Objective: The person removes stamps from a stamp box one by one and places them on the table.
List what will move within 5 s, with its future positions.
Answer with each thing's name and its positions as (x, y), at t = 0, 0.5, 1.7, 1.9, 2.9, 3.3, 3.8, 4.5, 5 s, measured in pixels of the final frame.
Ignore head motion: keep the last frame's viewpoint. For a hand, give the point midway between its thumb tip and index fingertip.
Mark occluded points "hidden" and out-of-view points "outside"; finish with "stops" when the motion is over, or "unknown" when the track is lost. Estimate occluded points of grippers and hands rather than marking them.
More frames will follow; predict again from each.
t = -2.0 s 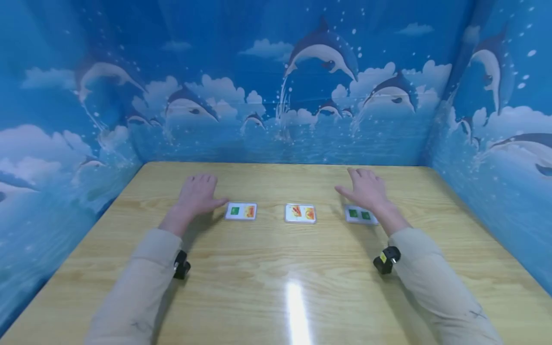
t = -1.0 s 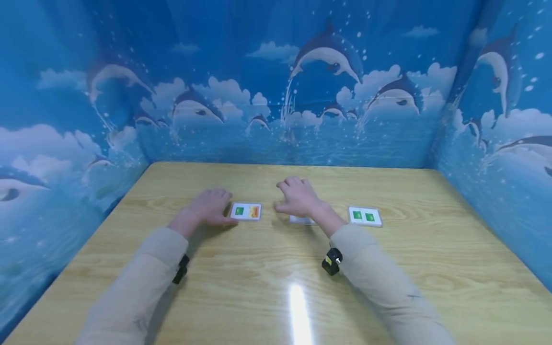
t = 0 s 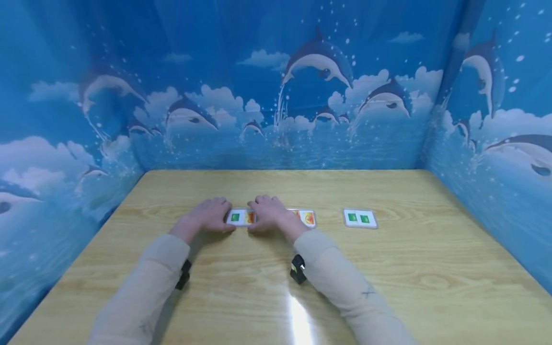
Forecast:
clear plastic box lid: (241, 218) (242, 217) (241, 218) (241, 218) (251, 210) (256, 225) (250, 242) (247, 247) (247, 247)
right hand: (247, 216) (246, 218) (245, 217) (245, 217) (256, 214) (263, 223) (259, 243) (251, 244) (251, 215)

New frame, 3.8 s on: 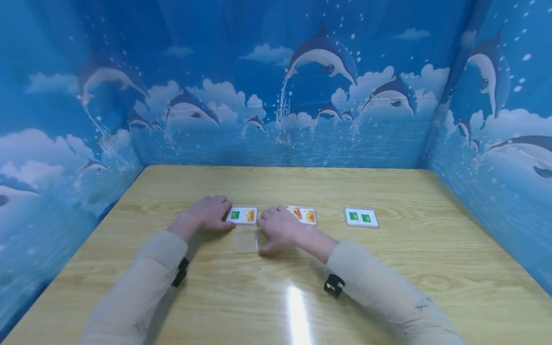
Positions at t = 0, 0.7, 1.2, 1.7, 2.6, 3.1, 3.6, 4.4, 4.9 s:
orange stamp: (250, 216) (250, 216) (250, 216) (251, 214) (251, 212) (251, 211) (253, 209) (256, 200) (256, 200)
right hand: (259, 241) (252, 242) (252, 213) (249, 210) (250, 212) (251, 211) (256, 206) (262, 197) (264, 199)

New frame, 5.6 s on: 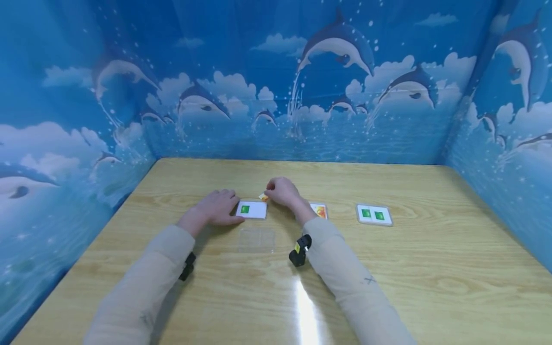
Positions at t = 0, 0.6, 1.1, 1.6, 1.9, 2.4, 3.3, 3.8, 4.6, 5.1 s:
green stamp: (245, 209) (245, 209) (245, 210) (246, 207) (246, 206) (247, 206) (249, 206) (252, 195) stops
right hand: (265, 192) (245, 205) (245, 208) (245, 207) (244, 206) (244, 206) (250, 203) (256, 195) stops

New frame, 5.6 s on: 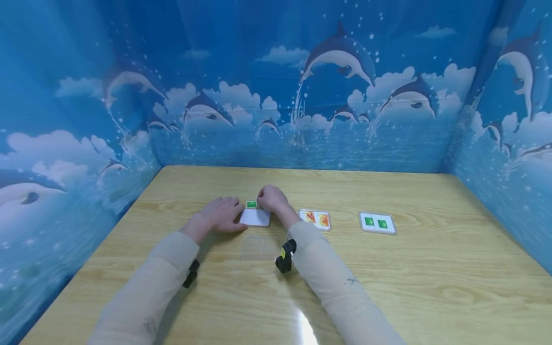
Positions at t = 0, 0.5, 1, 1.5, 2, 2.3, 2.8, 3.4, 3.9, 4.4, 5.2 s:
clear plastic box lid: (259, 248) (259, 248) (259, 248) (259, 248) (259, 248) (259, 248) (259, 248) (261, 246) (261, 244) (260, 235) (256, 219)
left hand: (244, 220) (243, 218) (238, 218) (239, 214) (250, 219) (254, 229) (257, 247) (256, 251) (255, 245) (255, 237) (250, 220)
right hand: (257, 201) (254, 199) (261, 200) (268, 208) (273, 220) (273, 232) (271, 246) (272, 251) (270, 244) (272, 235) (266, 220)

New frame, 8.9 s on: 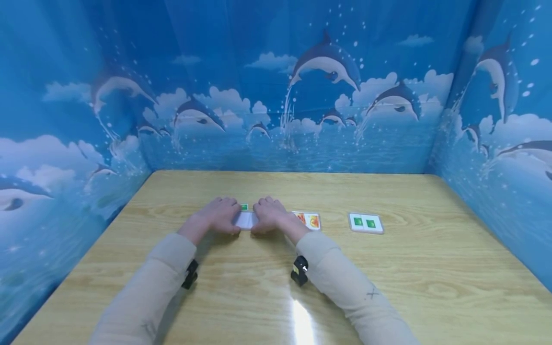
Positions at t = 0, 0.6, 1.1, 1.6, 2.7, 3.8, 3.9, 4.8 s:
left hand: (240, 220) (241, 221) (242, 222) (242, 220) (261, 209) (293, 218) stops
right hand: (252, 222) (252, 221) (254, 221) (252, 220) (289, 207) (308, 216) (308, 216) (305, 221)

